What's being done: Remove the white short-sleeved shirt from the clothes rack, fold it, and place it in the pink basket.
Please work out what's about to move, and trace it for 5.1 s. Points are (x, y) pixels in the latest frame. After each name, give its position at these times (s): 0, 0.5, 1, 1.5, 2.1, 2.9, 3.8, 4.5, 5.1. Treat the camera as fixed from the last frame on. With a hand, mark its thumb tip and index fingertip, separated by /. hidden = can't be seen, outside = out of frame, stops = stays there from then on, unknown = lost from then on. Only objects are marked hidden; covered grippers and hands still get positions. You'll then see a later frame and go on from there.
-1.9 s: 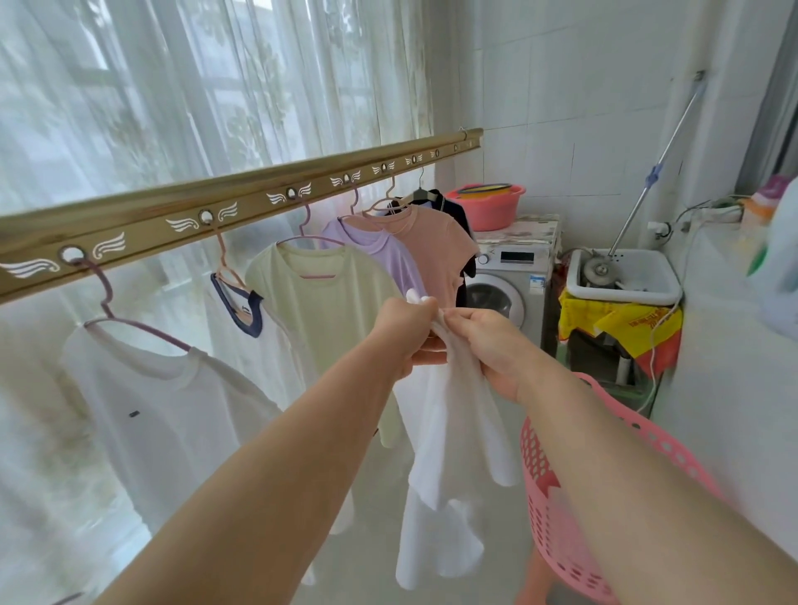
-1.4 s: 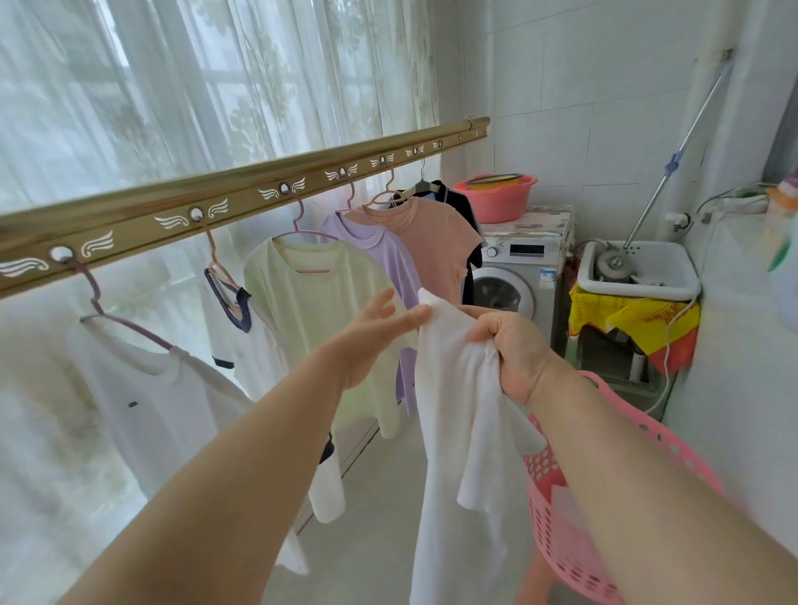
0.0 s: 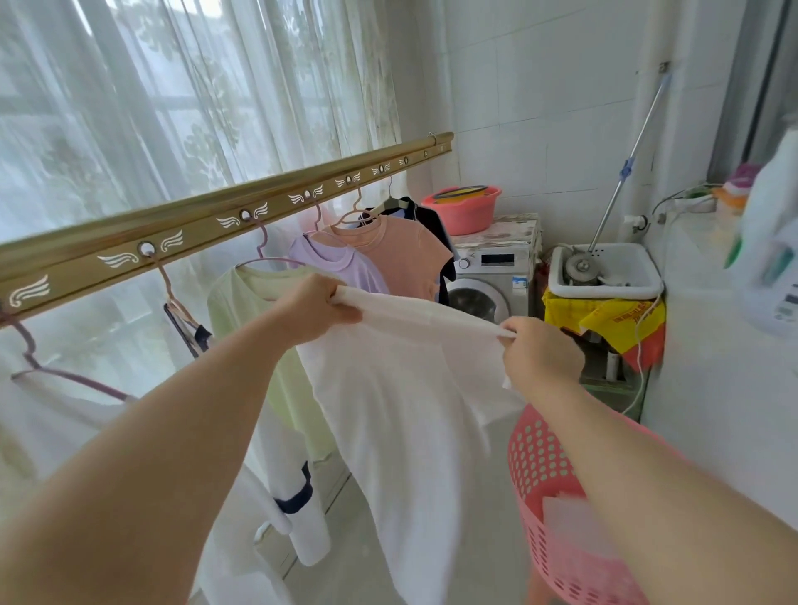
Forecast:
plain white T-shirt: (405, 418) (462, 336) (562, 299) (591, 431) (550, 567) (556, 552) (555, 573) (564, 497) (512, 430)
left hand: (358, 318)/(340, 318) (412, 239)/(417, 236) (504, 213)/(506, 216) (541, 398)/(542, 399) (508, 582)/(518, 583) (525, 505)/(493, 480) (517, 586)/(510, 589) (543, 472)/(544, 441) (493, 461)/(495, 430)
right hand: (522, 337)/(502, 334) (582, 283)/(575, 270) (672, 242)/(663, 232) (726, 457)/(711, 445) (559, 511)/(563, 481) (573, 557)/(570, 542) outside (549, 428)/(534, 423) (494, 347)/(493, 337)

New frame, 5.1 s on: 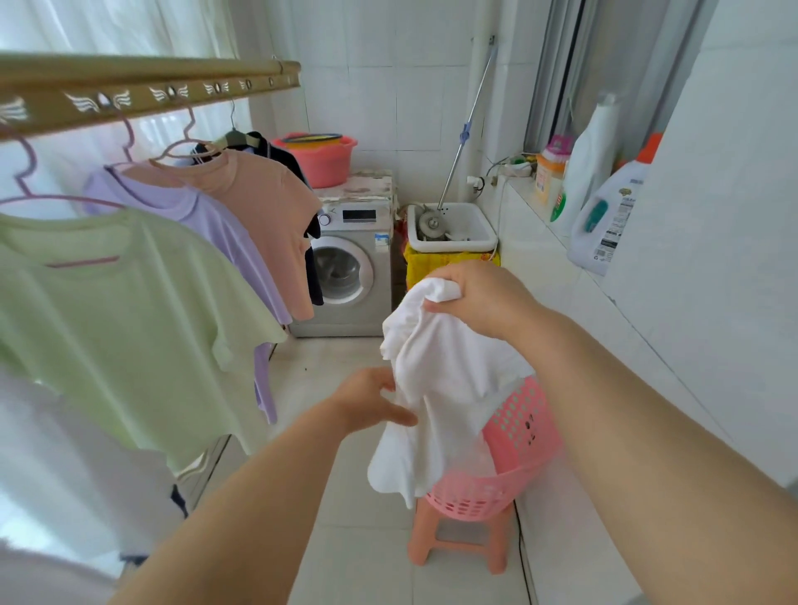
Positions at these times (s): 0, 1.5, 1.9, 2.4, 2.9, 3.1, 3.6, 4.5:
plain white T-shirt: (439, 387) (480, 365) (467, 368) (460, 432) (451, 407) (449, 425) (425, 416) (352, 380)
left hand: (418, 422)/(410, 390) (399, 398)/(390, 399) (360, 400)/(349, 385) (395, 362)/(390, 361) (447, 333)/(437, 328) (464, 329)/(451, 330) (357, 385)/(347, 371) (310, 336)/(314, 335)
right hand: (421, 300)/(415, 290) (479, 266)/(473, 256) (501, 271)/(495, 259) (469, 331)/(472, 323) (436, 309)/(421, 312) (438, 296)/(417, 319) (435, 311)/(423, 310) (434, 259)/(388, 279)

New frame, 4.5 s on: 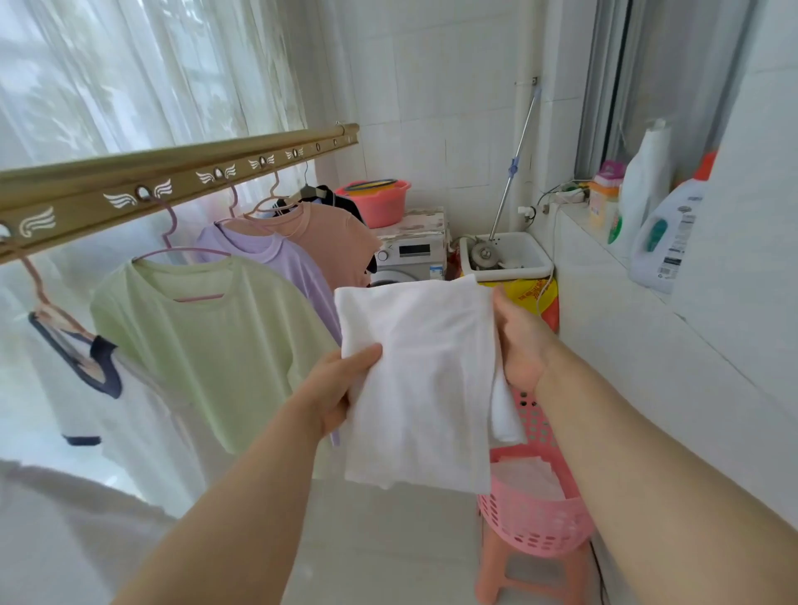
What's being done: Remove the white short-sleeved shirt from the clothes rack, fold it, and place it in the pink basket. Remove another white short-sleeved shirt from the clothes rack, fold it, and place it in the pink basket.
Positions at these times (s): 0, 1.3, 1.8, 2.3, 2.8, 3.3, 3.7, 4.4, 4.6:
plain white T-shirt: (424, 384) (536, 422) (528, 434) (524, 445) (524, 445) hidden hidden hidden hidden
white T-shirt with small dark logo: (69, 530) (69, 530) (69, 530) (69, 530) (69, 530) (69, 530) (69, 530) outside outside
left hand: (385, 350)/(386, 351) (512, 428)/(494, 399) (497, 424)/(483, 416) (448, 428)/(446, 431) (385, 454)/(391, 455) (223, 416)/(235, 418) outside outside outside
right hand: (491, 281)/(450, 300) (563, 423)/(557, 416) (557, 435)/(555, 442) (491, 425)/(490, 425) (413, 435)/(412, 445) (246, 406)/(240, 414) (31, 442)/(27, 448) outside outside

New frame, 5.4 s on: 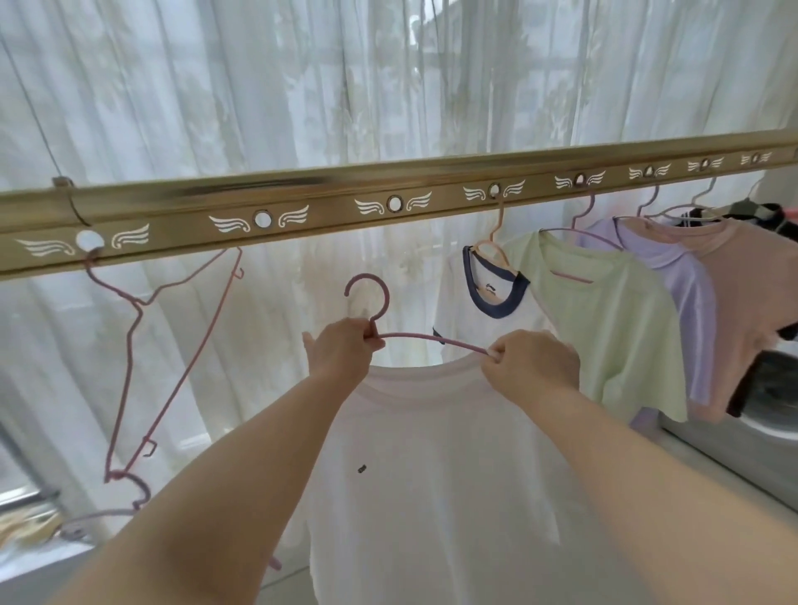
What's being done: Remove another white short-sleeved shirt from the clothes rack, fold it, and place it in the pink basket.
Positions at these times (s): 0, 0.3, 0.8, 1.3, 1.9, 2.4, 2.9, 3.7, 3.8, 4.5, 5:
white T-shirt with small dark logo: (436, 493) (419, 490) (438, 477) (487, 473) (433, 474) (380, 486) (396, 498) (582, 496) (606, 484) (672, 427) (729, 487)
mauve plastic hanger: (384, 339) (362, 345) (382, 307) (350, 343) (277, 379) (231, 436) (186, 477) (314, 457) (314, 457) hidden hidden
left hand: (375, 332)/(374, 341) (349, 342)/(347, 345) (353, 308)/(354, 315) (329, 327)/(329, 334) (246, 372)/(249, 373) (195, 432)/(198, 435) (278, 460)/(270, 475) (496, 337)/(501, 343) (526, 309)/(531, 316) (600, 258)/(596, 270) (758, 300)/(750, 329)
right hand: (494, 350)/(500, 368) (488, 368)/(491, 387) (471, 371)/(481, 385) (486, 352)/(484, 363) (440, 348)/(441, 359) (374, 360)/(375, 372) (403, 367)/(405, 379) (716, 373)/(727, 392) (732, 403)/(758, 404) outside outside/(795, 344)

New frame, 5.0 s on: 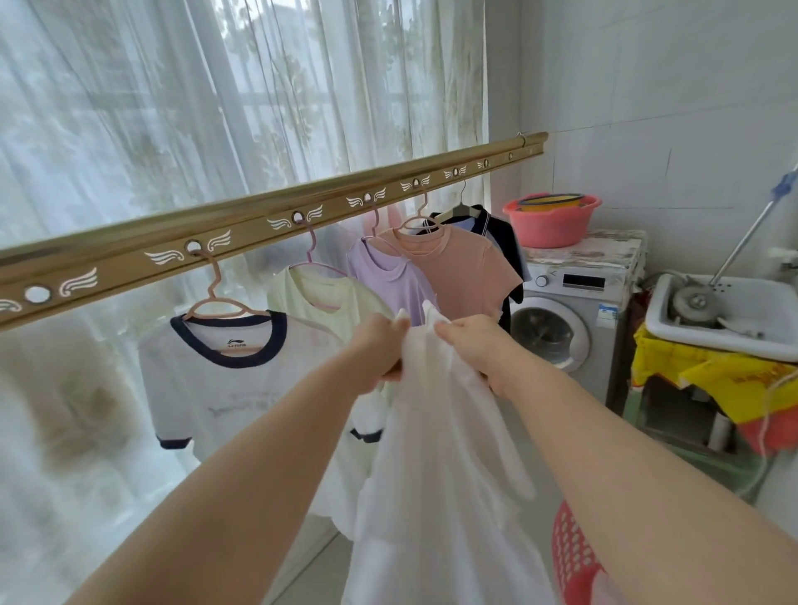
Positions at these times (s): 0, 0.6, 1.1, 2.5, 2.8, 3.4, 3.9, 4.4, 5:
white T-shirt with small dark logo: (443, 474) (473, 439) (480, 424) (393, 400) (378, 392) (358, 388) (457, 374) (658, 368) outside
left hand: (402, 317)/(407, 342) (432, 294)/(446, 308) (456, 307)/(425, 272) (386, 262)/(378, 259) (381, 267)/(373, 265) (357, 260)/(345, 257) (395, 223)/(387, 207) (574, 261)/(567, 260) outside
right hand: (430, 315)/(436, 345) (440, 294)/(422, 312) (482, 343)/(436, 307) (435, 387)/(457, 368) (472, 369)/(463, 378) (440, 355)/(447, 369) (574, 267)/(580, 244) outside outside

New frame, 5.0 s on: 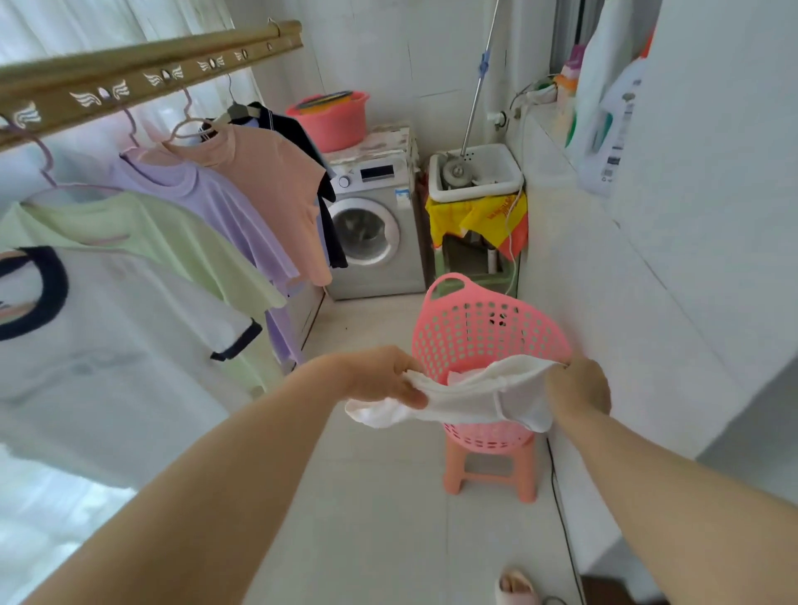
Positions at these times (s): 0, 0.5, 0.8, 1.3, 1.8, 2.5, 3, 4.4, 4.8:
white T-shirt with small dark logo: (468, 397) (421, 393) (443, 393) (475, 411) (490, 437) (481, 353) (413, 267) (396, 274) (376, 309)
left hand: (423, 406)/(428, 399) (425, 371)/(428, 366) (431, 334)/(409, 311) (432, 395)/(423, 395) (453, 451)/(444, 450) (442, 374)/(404, 329) (386, 321)/(375, 310) (338, 311)/(336, 319) (339, 266)/(320, 257)
right hand: (567, 374)/(561, 366) (435, 377)/(433, 395) (477, 405)/(476, 419) (495, 403)/(489, 417) (524, 442)/(571, 463) (459, 314)/(448, 303) (407, 176)/(382, 179) (436, 194)/(424, 191) (349, 255)/(343, 250)

